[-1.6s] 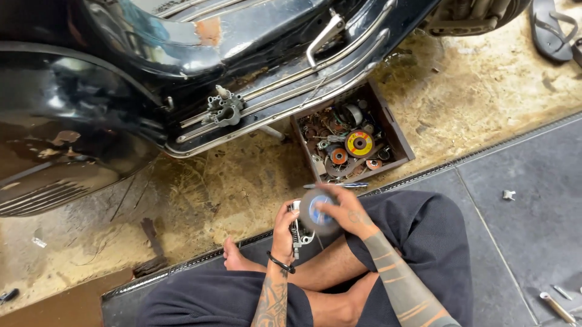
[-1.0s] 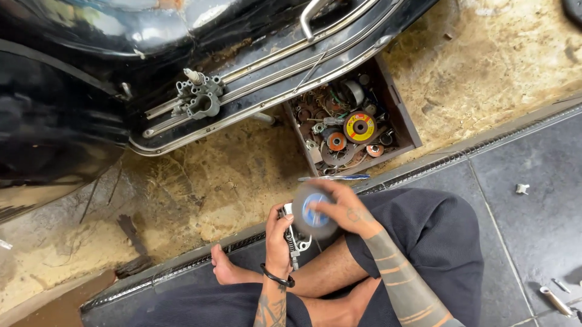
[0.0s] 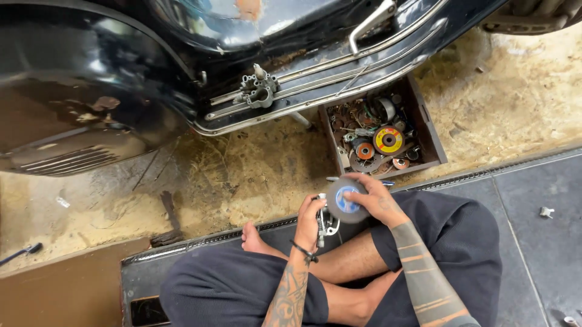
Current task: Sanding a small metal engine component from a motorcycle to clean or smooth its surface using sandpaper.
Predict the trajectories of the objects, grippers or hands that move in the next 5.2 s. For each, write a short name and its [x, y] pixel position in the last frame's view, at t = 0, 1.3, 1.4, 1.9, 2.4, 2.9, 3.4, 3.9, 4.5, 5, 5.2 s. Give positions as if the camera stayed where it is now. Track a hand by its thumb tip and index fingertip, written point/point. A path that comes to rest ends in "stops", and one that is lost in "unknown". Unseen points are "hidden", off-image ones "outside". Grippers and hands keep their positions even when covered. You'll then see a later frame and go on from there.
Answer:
small grey metal carburetor part: [326, 220] [321, 219] [323, 218] [324, 219] [317, 224] [325, 217] [327, 221] [326, 222] [330, 229] stops
grey abrasive disc with blue label: [348, 200] [348, 211] [350, 209] [351, 194] [341, 219] [353, 207] [357, 216] [360, 224] [360, 211] [367, 219] [367, 219]
left hand: [325, 199]/[327, 197] [321, 204]/[322, 204] [322, 203]/[324, 203] [325, 206]/[329, 205] [311, 201]/[322, 205] [321, 204]/[333, 191] [321, 210]/[331, 186] [321, 216]/[331, 188] [327, 223]/[339, 194] [330, 226]/[344, 196] [330, 227]/[345, 197]
right hand: [344, 196]/[342, 176] [348, 207]/[345, 186] [351, 205]/[349, 184] [352, 191]/[359, 174] [338, 213]/[332, 195] [354, 199]/[349, 182] [352, 208]/[344, 195] [354, 207]/[344, 200] [357, 199]/[352, 194] [356, 205]/[351, 203] [355, 205]/[351, 203]

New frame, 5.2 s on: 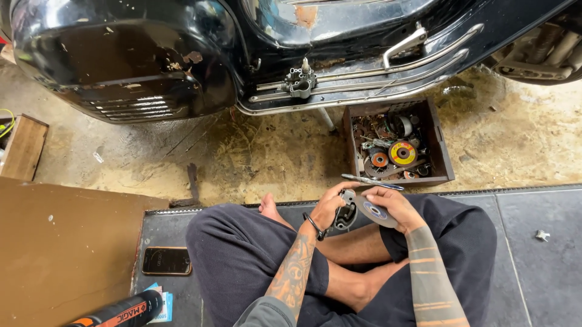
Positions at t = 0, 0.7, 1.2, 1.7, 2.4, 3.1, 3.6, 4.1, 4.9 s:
small grey metal carburetor part: [346, 210] [344, 208] [344, 208] [341, 205] [339, 202] [335, 199] [330, 198] [328, 198] [325, 191]
grey abrasive disc with blue label: [376, 212] [369, 204] [368, 213] [364, 200] [361, 199] [357, 202] [353, 209] [351, 211] [339, 216]
left hand: [344, 203]/[361, 182] [341, 200]/[358, 179] [340, 198]/[356, 177] [335, 194]/[352, 173] [332, 191]/[347, 169] [325, 186]/[340, 168] [319, 185]/[339, 169] [317, 184]/[339, 170] [313, 184]/[334, 171]
right hand: [367, 197]/[363, 196] [369, 189]/[364, 185] [362, 195]/[358, 193] [368, 186]/[363, 182] [365, 187]/[361, 184] [359, 189]/[355, 186] [353, 192]/[349, 187] [351, 193]/[349, 188] [344, 197]/[341, 191]

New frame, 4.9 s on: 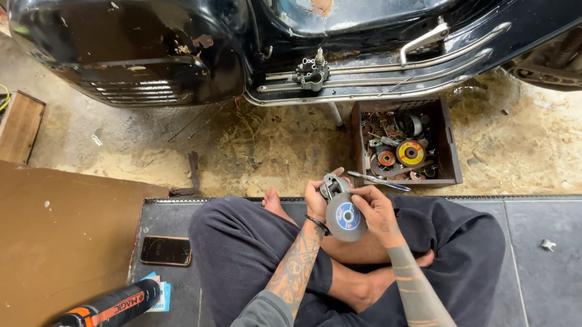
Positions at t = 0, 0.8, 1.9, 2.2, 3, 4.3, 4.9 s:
small grey metal carburetor part: [333, 189] [330, 194] [346, 197] [341, 196] [338, 193] [344, 193] [348, 196]
grey abrasive disc with blue label: [346, 216] [355, 200] [370, 191] [358, 195] [349, 195] [353, 189] [358, 189]
left hand: [321, 181]/[343, 169] [323, 180]/[335, 184] [329, 183]/[335, 186] [333, 178]/[344, 176] [326, 180]/[335, 177] [337, 184]/[343, 176] [341, 185]/[345, 180]
right hand: [352, 197]/[350, 191] [365, 184]/[364, 178] [374, 187]/[376, 173] [361, 192]/[360, 174] [350, 199]/[348, 181] [353, 196]/[346, 171] [359, 196]/[349, 175]

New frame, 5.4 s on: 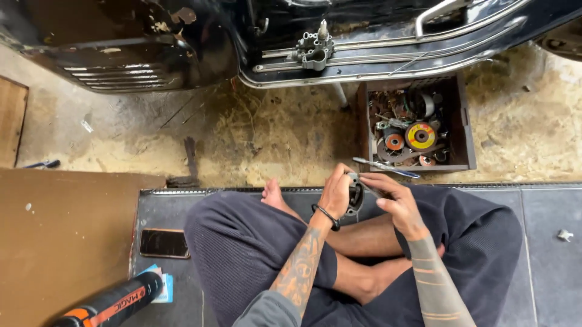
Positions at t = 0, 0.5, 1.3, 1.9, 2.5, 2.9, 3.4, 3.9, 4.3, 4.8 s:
small grey metal carburetor part: [354, 193] [354, 193] [352, 191] [347, 188] [343, 184] [339, 188] [337, 184] [333, 181] stops
grey abrasive disc with blue label: [374, 190] [374, 190] [367, 187] [363, 186] [364, 187] [364, 192] [364, 189] [358, 189] [360, 186] [359, 194]
left hand: [349, 178]/[353, 176] [349, 178]/[352, 176] [344, 176]/[351, 173] [338, 174]/[344, 172] [333, 171]/[342, 166] [326, 171]/[334, 167] [324, 168]/[334, 165] [322, 169]/[328, 161] [318, 169]/[324, 162] [318, 167]/[326, 168]
right hand: [373, 203]/[361, 180] [370, 199]/[359, 177] [367, 195]/[357, 171] [357, 187]/[355, 166] [361, 189]/[352, 166] [359, 192]/[354, 171] [354, 195]/[351, 169] [351, 196]/[347, 169] [352, 194]/[355, 164] [348, 201]/[354, 172]

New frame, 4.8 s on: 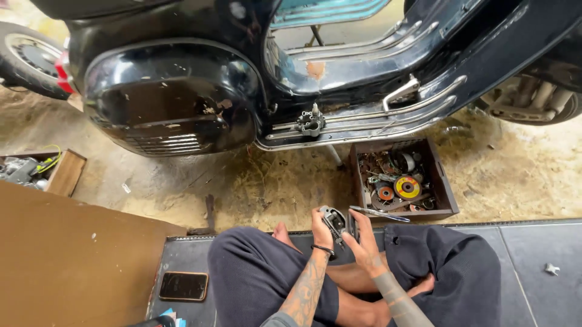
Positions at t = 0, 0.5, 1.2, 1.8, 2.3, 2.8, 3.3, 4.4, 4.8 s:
small grey metal carburetor part: [334, 223] [342, 229] [345, 228] [350, 221] [351, 222] [354, 224] [355, 226] [352, 221] [351, 218]
grey abrasive disc with blue label: [353, 227] [358, 234] [360, 224] [361, 212] [365, 218] [366, 218] [373, 219] [365, 216] [360, 216]
left hand: [320, 212]/[327, 212] [332, 210]/[338, 213] [339, 210]/[340, 207] [343, 205]/[349, 206] [341, 205]/[349, 203] [345, 205]/[353, 204] [347, 204]/[355, 204] [344, 204]/[350, 203] [342, 200]/[345, 195]
right hand: [344, 232]/[348, 210] [350, 236]/[353, 217] [355, 230]/[350, 211] [361, 214]/[353, 204] [367, 220]/[357, 211] [367, 222]/[360, 211] [368, 223]/[360, 212] [365, 222]/[358, 209] [361, 223]/[358, 205]

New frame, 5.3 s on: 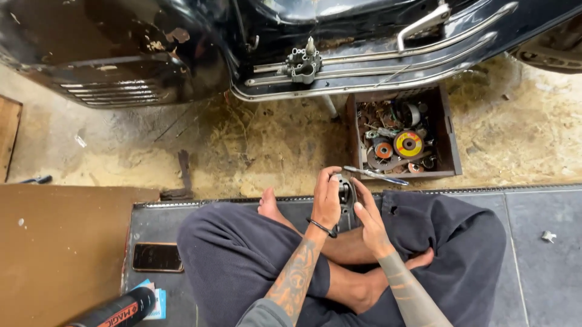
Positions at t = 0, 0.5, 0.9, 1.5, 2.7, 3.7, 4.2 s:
small grey metal carburetor part: [345, 193] [328, 187] [332, 186] [327, 189] [339, 201] [341, 198] [344, 199]
left hand: [332, 176]/[341, 167] [305, 172]/[315, 162] [316, 169]/[323, 162] [311, 175]/[321, 168] [327, 182]/[335, 179] [328, 179]/[335, 175] [334, 178]/[342, 176]
right hand: [358, 202]/[355, 179] [374, 187]/[371, 166] [341, 212]/[347, 178] [346, 204]/[357, 171] [350, 188]/[362, 169] [350, 187]/[361, 173] [352, 189]/[355, 173]

